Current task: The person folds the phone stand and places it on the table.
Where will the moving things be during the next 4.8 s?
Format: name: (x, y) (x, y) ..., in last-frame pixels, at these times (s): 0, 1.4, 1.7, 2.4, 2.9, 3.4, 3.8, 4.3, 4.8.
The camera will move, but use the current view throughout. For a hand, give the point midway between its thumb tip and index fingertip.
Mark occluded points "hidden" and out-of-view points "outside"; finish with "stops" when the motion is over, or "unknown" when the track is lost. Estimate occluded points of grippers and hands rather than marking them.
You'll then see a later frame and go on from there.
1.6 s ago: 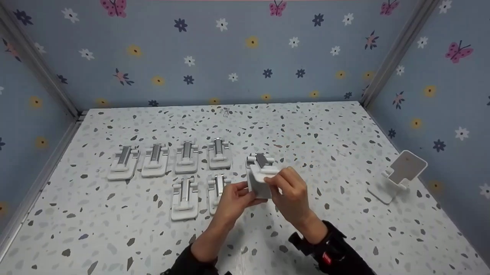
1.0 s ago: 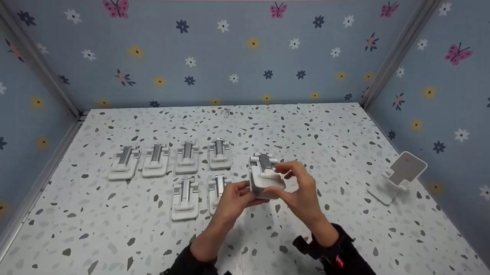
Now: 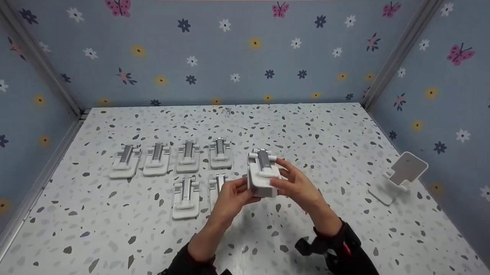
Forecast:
white folding phone stand: (263, 173) (258, 181) (231, 182) (166, 190) (152, 199) (149, 201) stops
white folding phone stand: (398, 178) (398, 178) (398, 178) (398, 178) (398, 178) (396, 176) (394, 175) (367, 166) (324, 162)
left hand: (251, 178) (244, 186) (216, 187) (152, 194) (136, 204) (131, 208) (129, 209) (130, 200) (195, 179)
right hand: (266, 166) (265, 175) (300, 159) (410, 140) (416, 159) unknown

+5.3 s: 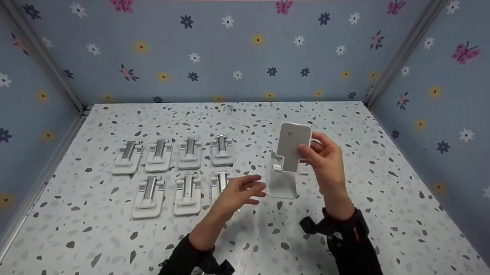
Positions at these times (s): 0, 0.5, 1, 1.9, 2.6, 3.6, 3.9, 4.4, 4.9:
white folding phone stand: (289, 159) (273, 163) (270, 164) (269, 166) (263, 165) (257, 172) (258, 171) stops
left hand: (256, 177) (262, 180) (261, 181) (262, 181) (257, 178) (249, 174) (248, 175) (249, 176) (248, 171)
right hand: (296, 137) (279, 142) (272, 150) (273, 143) (269, 136) (261, 176) (270, 161) (266, 164) (266, 166)

